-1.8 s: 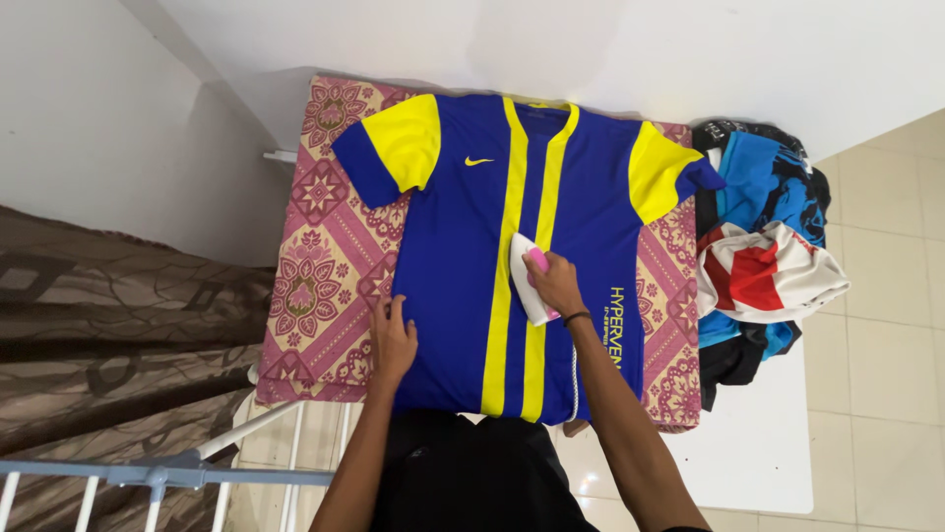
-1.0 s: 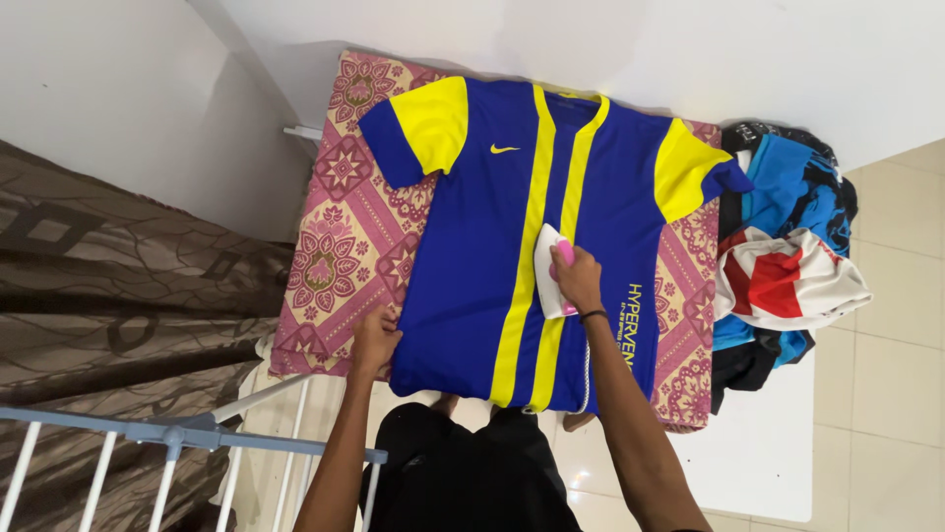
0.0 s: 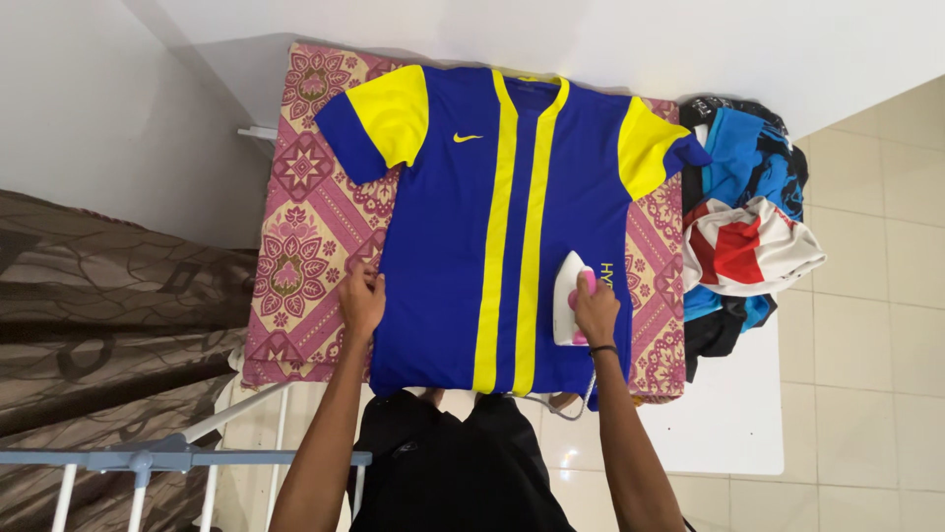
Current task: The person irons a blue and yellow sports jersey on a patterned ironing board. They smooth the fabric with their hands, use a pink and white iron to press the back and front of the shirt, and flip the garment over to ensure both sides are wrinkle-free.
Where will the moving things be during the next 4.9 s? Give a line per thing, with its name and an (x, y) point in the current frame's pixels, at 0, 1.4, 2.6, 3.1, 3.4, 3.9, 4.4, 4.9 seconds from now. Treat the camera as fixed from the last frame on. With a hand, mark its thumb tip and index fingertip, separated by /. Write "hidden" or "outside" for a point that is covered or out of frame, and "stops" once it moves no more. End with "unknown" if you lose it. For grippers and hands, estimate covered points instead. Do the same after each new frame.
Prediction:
pink and white iron: (574, 300) (587, 359) (611, 327) (597, 326) (543, 335) (521, 292) (476, 294) (440, 303)
left hand: (381, 276)/(373, 274) (393, 321)/(376, 298) (488, 374)/(468, 334) (488, 373)/(467, 335) (464, 356)/(425, 313) (460, 359)/(407, 326) (453, 362)/(400, 328) (433, 358)/(390, 332)
right hand: (581, 273)/(584, 291) (593, 336)/(597, 350) (607, 313)/(619, 313) (594, 312)/(601, 310) (536, 326)/(549, 321) (511, 282)/(524, 273) (463, 285)/(477, 278) (427, 296)/(440, 287)

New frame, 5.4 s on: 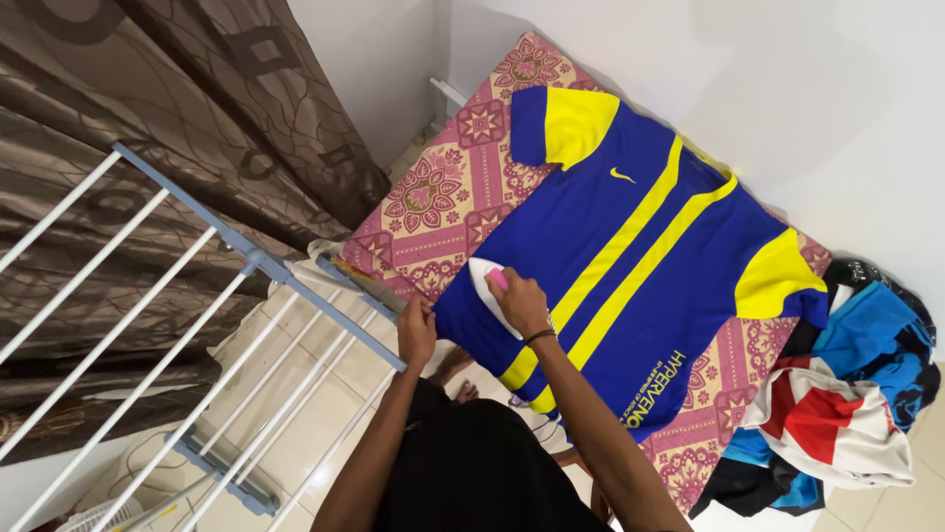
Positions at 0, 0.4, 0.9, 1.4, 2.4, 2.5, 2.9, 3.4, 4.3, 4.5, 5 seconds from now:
pink and white iron: (496, 293) (474, 318) (509, 304) (543, 309) (601, 381) (597, 379) (616, 393) (622, 394) (645, 414) (643, 409) (627, 405)
left hand: (432, 314)/(426, 304) (427, 311)/(422, 306) (427, 312)/(423, 300) (432, 312)/(424, 294) (518, 322)/(514, 294) (545, 336)/(547, 316) (610, 425)/(629, 393) (619, 425)/(638, 395) (658, 421)/(651, 405) (646, 408)/(642, 394) (580, 372)/(591, 341)
right hand: (487, 279)/(503, 280) (463, 312)/(478, 306) (501, 293)/(514, 291) (539, 290)/(552, 297) (616, 367)/(616, 379) (610, 375)/(608, 379) (643, 442)/(659, 444) (653, 512)/(662, 509) (667, 445)/(663, 435) (651, 425)/(643, 416) (647, 392)/(629, 391)

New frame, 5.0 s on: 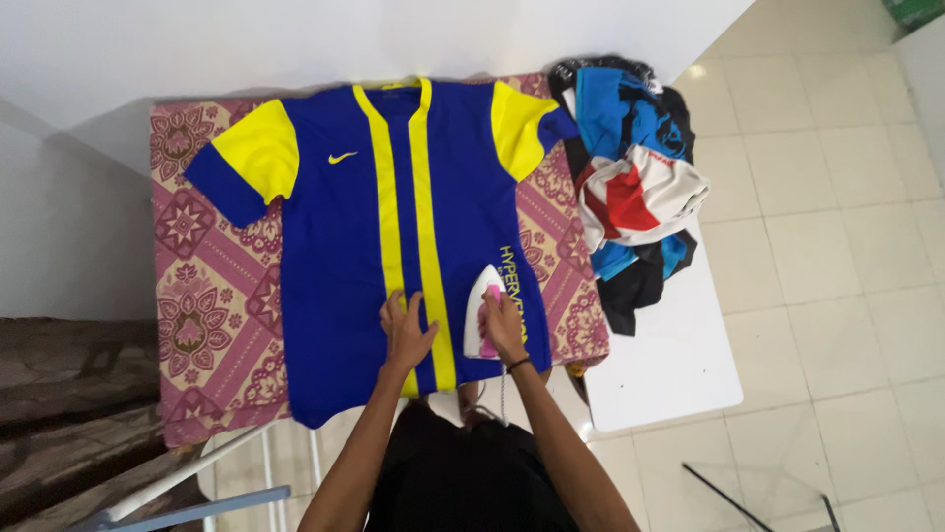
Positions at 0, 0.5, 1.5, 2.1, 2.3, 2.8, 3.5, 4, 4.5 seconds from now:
pink and white iron: (486, 312) (501, 310) (520, 263) (451, 283) (462, 255) (520, 227) (469, 209) (516, 198) (461, 209)
left hand: (435, 323)/(420, 295) (435, 344)/(416, 299) (435, 343)/(412, 299) (447, 329)/(417, 297) (447, 330)/(417, 298) (449, 329)/(418, 297) (448, 331)/(417, 299) (439, 324)/(410, 296) (360, 345)/(329, 335)
right hand: (488, 290)/(480, 299) (507, 284)/(510, 300) (514, 241)/(526, 250) (438, 271)/(451, 272) (452, 234)/(465, 243) (511, 198)/(523, 210) (459, 181)/(471, 194) (512, 165)/(523, 181) (449, 178)/(456, 191)

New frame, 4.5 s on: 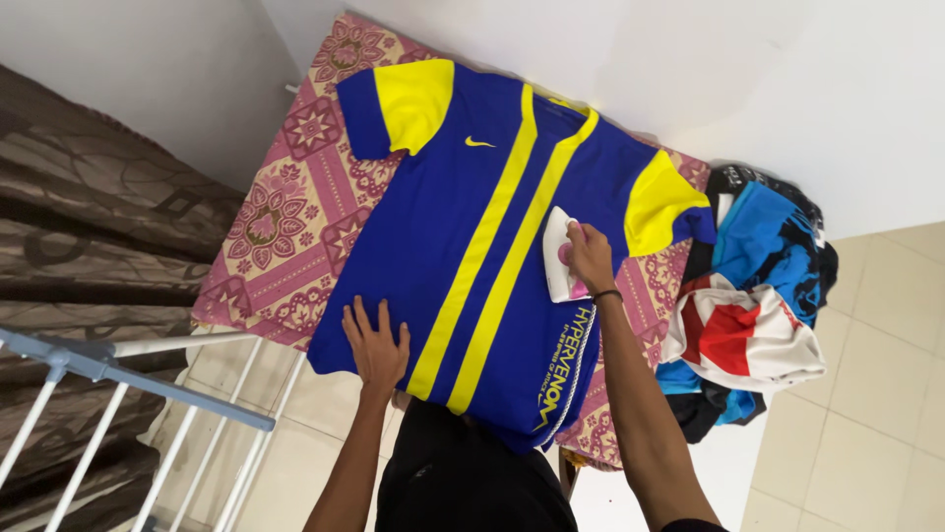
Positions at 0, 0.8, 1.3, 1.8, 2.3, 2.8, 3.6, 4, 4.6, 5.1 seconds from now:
pink and white iron: (564, 256) (452, 326) (476, 314) (489, 334) (499, 376) (557, 325) (541, 381) (574, 381) (561, 397) (517, 362)
left hand: (404, 324)/(382, 300) (394, 321)/(380, 298) (390, 321)/(380, 299) (387, 323)/(378, 299) (388, 325)/(378, 304) (432, 332)/(424, 311) (428, 337)/(421, 315) (420, 356)/(417, 329) (405, 376)/(396, 349) (400, 378)/(394, 349)
right hand: (572, 223)/(568, 235) (438, 320)/(438, 319) (465, 310)/(469, 301) (482, 337)/(479, 325) (495, 373)/(495, 364) (549, 313)/(556, 314) (538, 375)/(544, 369) (573, 363)/(576, 372) (568, 372)/(574, 380) (523, 334)/(529, 339)

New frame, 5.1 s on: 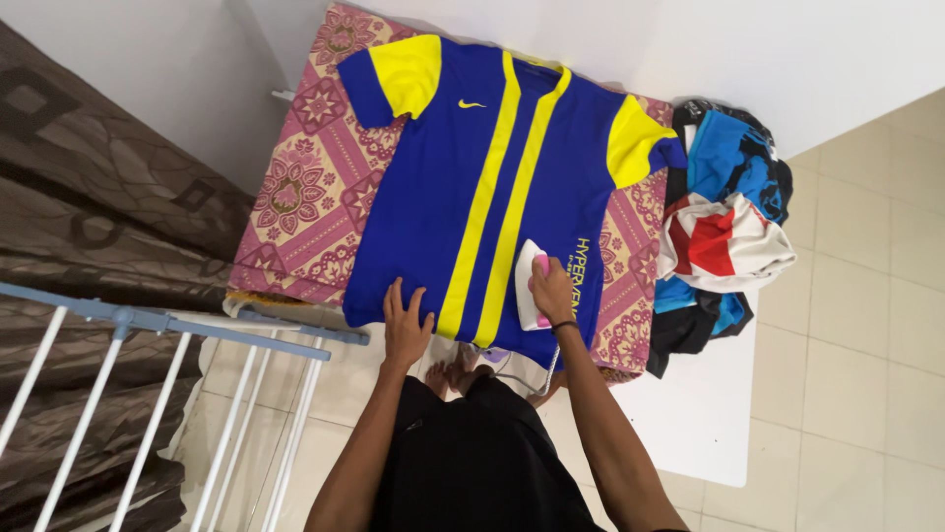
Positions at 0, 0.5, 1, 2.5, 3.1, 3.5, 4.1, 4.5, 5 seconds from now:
pink and white iron: (534, 287) (563, 302) (558, 303) (470, 248) (454, 242) (435, 249) (429, 217) (456, 161) (472, 138)
left hand: (430, 314)/(422, 287) (428, 311)/(415, 286) (425, 309)/(404, 284) (428, 317)/(404, 290) (417, 308)/(400, 289) (403, 267)/(388, 266) (398, 236)/(391, 234) (391, 229)/(391, 229) (389, 226)/(389, 227)
right hand: (537, 258)/(542, 266) (567, 278)/(570, 281) (560, 283)/(568, 285) (459, 240)/(472, 242) (441, 232)/(456, 232) (426, 243)/(440, 242) (424, 207)/(439, 212) (450, 140)/(464, 152) (469, 113)/(482, 128)

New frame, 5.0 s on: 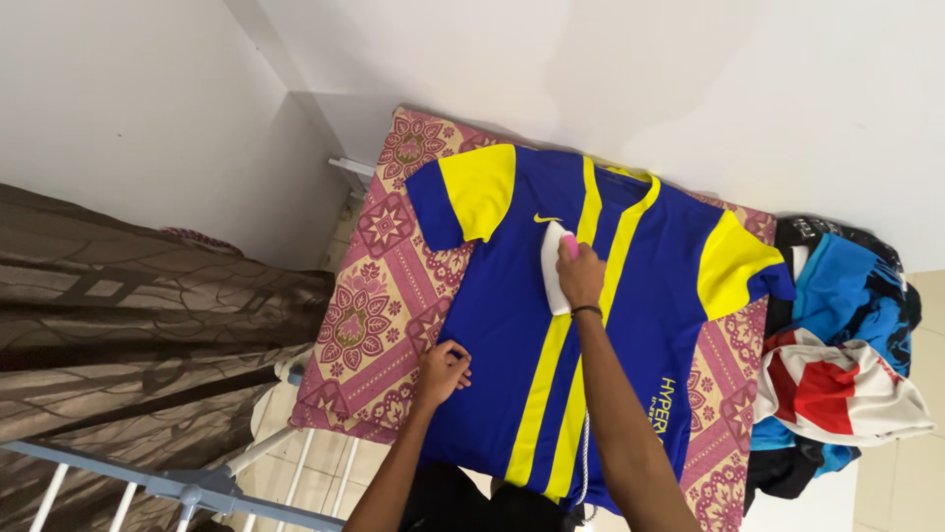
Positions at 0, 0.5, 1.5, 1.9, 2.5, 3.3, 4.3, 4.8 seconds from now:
pink and white iron: (561, 266) (563, 262) (672, 320) (682, 266) (675, 282) (677, 242) (660, 252) (646, 249)
left hand: (469, 357)/(468, 356) (468, 357)/(465, 357) (508, 367)/(503, 362) (565, 391)/(546, 368) stops
right hand: (561, 242)/(572, 254) (564, 236)/(574, 248) (678, 294)/(683, 312) (690, 240)/(696, 254) (678, 262)/(685, 275) (685, 212)/(691, 227) (660, 224)/(669, 237) (645, 223)/(655, 232)

